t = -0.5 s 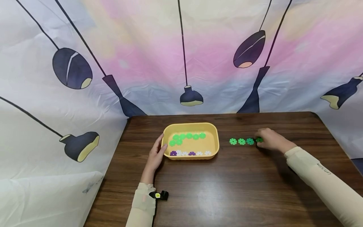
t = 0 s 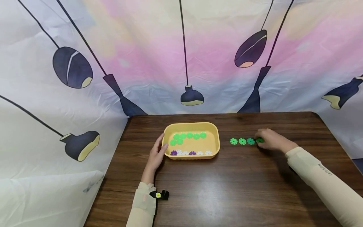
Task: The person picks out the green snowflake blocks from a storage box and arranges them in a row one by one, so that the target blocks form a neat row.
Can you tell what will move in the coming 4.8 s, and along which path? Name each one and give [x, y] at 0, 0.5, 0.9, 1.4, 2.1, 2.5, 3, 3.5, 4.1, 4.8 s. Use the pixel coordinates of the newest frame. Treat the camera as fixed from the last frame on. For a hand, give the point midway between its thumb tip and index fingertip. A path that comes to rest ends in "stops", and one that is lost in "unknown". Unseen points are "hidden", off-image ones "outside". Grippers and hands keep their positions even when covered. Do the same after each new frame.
right hand: [252, 142] [248, 138] [219, 129] [195, 135] [200, 141] [197, 141] [195, 142] [197, 143] [195, 138] [195, 136]

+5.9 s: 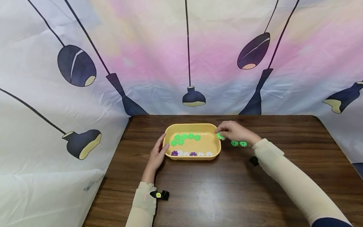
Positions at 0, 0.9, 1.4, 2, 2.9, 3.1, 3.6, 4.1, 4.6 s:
green snowflake block: [221, 136] [255, 140] [268, 142] stops
right hand: [214, 133] [249, 138] [261, 139] [262, 143] [245, 134] [221, 133] [192, 141] [196, 147] [197, 145]

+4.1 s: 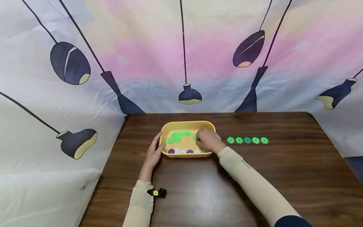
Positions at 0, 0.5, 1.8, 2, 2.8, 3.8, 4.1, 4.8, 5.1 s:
green snowflake block: [196, 138] [197, 140] [208, 136] [214, 135] [243, 136] [274, 139] stops
right hand: [193, 145] [194, 143] [201, 136] [206, 136] [238, 135] [270, 137] stops

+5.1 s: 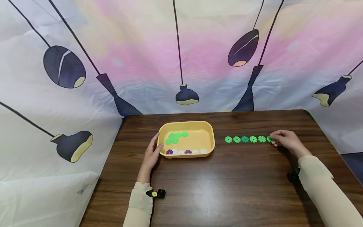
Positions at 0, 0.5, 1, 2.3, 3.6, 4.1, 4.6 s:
green snowflake block: [185, 134] [185, 134] [185, 134] [189, 139] [202, 132] [220, 136] [230, 145]
right hand: [266, 135] [236, 120] [194, 127] [182, 141] [196, 132] [215, 134] [229, 144]

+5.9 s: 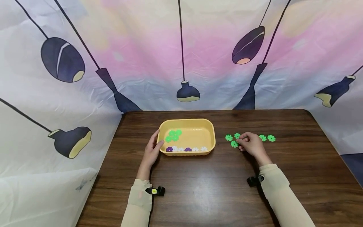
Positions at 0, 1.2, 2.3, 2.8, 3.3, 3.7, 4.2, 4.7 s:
green snowflake block: [175, 138] [175, 138] [176, 139] [181, 142] [179, 141] [179, 138] [184, 137] [198, 130]
right hand: [234, 140] [201, 129] [173, 144] [175, 142] [173, 143] [173, 141] [178, 138] [193, 130]

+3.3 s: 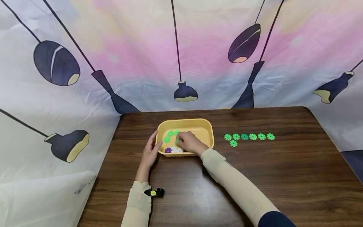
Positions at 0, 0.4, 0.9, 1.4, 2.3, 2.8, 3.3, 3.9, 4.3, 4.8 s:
green snowflake block: [178, 142] [178, 139] [183, 138] [196, 131] [222, 134] [240, 140] [242, 143] stops
right hand: [172, 143] [171, 142] [176, 139] [191, 131] [218, 132] [236, 137] [237, 142] [238, 142] [234, 131] [200, 129]

